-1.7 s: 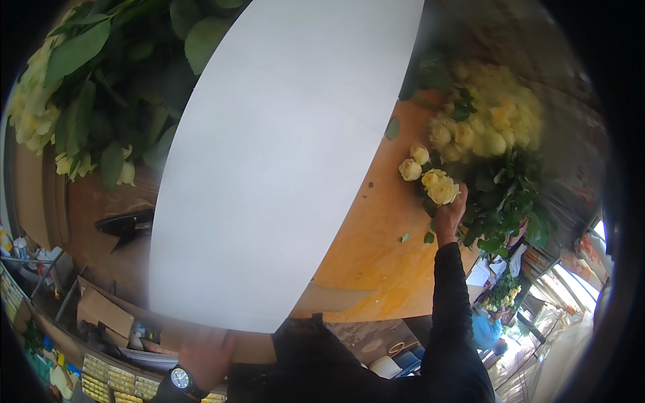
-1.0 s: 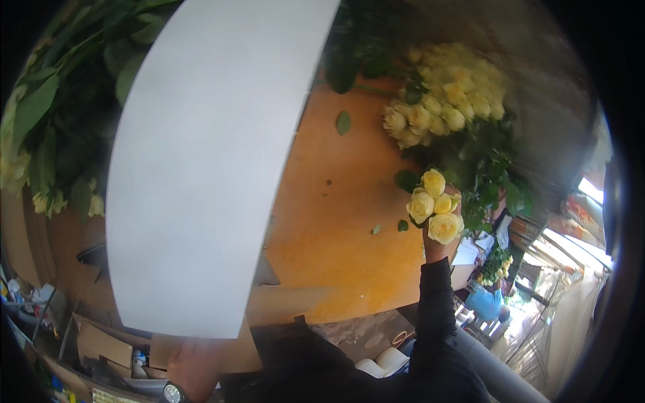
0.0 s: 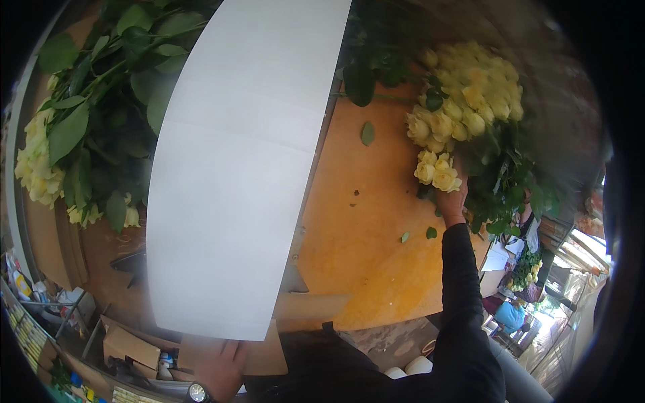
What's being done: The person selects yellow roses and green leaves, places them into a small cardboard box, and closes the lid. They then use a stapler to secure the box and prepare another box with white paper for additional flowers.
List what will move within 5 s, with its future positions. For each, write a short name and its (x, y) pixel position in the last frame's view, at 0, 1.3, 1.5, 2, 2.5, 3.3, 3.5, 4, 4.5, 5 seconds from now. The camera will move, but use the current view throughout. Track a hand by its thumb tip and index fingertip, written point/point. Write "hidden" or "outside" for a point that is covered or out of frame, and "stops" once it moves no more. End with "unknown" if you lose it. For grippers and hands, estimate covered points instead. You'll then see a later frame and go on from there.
small bunch of yellow roses: (446, 175) (518, 336) (537, 359) (375, 329) (304, 297) (299, 294) (301, 292) (294, 302) (296, 303) (302, 302)
left hand: (237, 360)/(245, 347) (219, 340)/(237, 329) (221, 338)/(237, 326) (235, 334)/(242, 329) (205, 325)/(210, 314) (216, 307)/(224, 299) (214, 304)/(223, 297) (212, 302)/(224, 295) (214, 305)/(230, 291) (215, 296)/(230, 289)
right hand: (436, 175)/(449, 155) (528, 363)/(542, 370) unknown

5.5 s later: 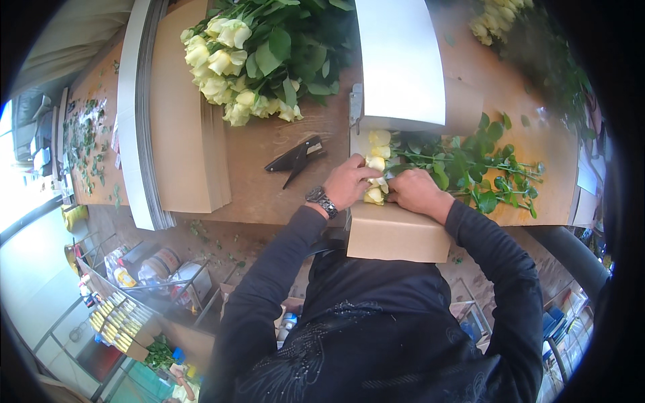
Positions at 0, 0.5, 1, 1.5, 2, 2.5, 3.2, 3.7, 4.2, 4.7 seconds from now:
left hand: (367, 184)/(380, 174) (368, 186)/(373, 176) (364, 178)/(369, 163) (373, 186)/(382, 165) (371, 181)/(381, 168) (366, 185)/(378, 177) (365, 186)/(370, 155) (361, 174)/(365, 148) (370, 180)/(380, 165) (368, 178)/(381, 165)
right hand: (392, 199)/(397, 193) (393, 199)/(398, 191) (411, 189)/(408, 184) (438, 192)/(443, 181) (420, 197)/(425, 184) (410, 198)/(415, 189) (403, 169)/(401, 163) (396, 168)/(401, 166) (400, 157)/(400, 150) (389, 153)/(391, 149)

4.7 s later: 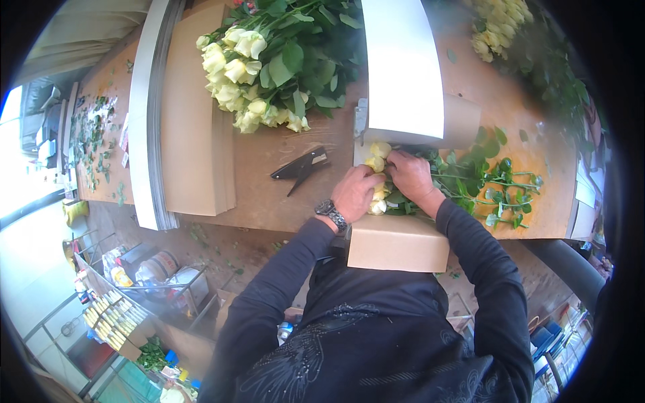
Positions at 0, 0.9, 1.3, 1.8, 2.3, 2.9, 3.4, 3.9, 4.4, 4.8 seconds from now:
left hand: (370, 190)/(383, 177) (369, 181)/(378, 167) (361, 170)/(365, 155) (360, 184)/(357, 168) (372, 193)/(363, 174) (365, 170)/(361, 156) (373, 169)/(369, 156) (379, 198)/(386, 168) unknown
right hand: (390, 166)/(393, 162) (400, 176)/(390, 156) (402, 175)/(390, 156) (400, 189)/(398, 179) (389, 181)/(391, 177) (391, 193)/(389, 181) (387, 195)/(388, 175) (448, 179)/(452, 163) (460, 207)/(464, 190) (457, 199)/(463, 183)

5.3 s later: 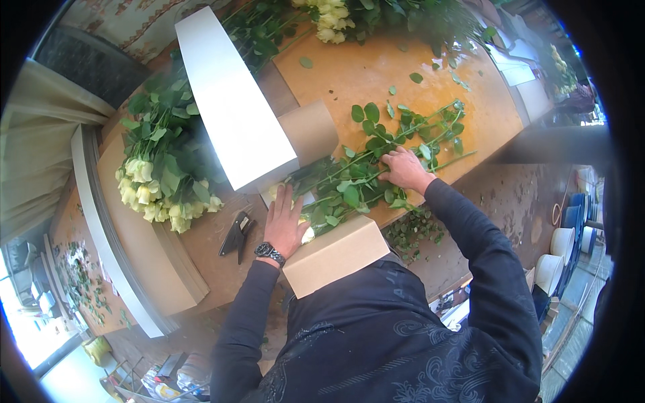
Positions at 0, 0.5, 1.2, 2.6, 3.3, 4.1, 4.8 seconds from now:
small bunch of yellow roses: (366, 169) (363, 176) (343, 185) (340, 183) (347, 184) (331, 199) (331, 199)
white and brown cardboard wrapper: (265, 159) (265, 159) (265, 159) (265, 159) (265, 159) (265, 159) (295, 184)
left hand: (307, 224)/(299, 197) (311, 223)/(303, 196) (278, 213)/(272, 199) (306, 220)/(289, 205) (264, 214)/(260, 207) (240, 175)/(234, 174) (289, 242)/(292, 227)
right hand: (381, 179)/(386, 164) (383, 176)/(376, 146) (372, 171)/(364, 157) (317, 199)/(315, 194) (306, 195)/(296, 189) (316, 162)/(312, 151) (340, 195)/(324, 190)

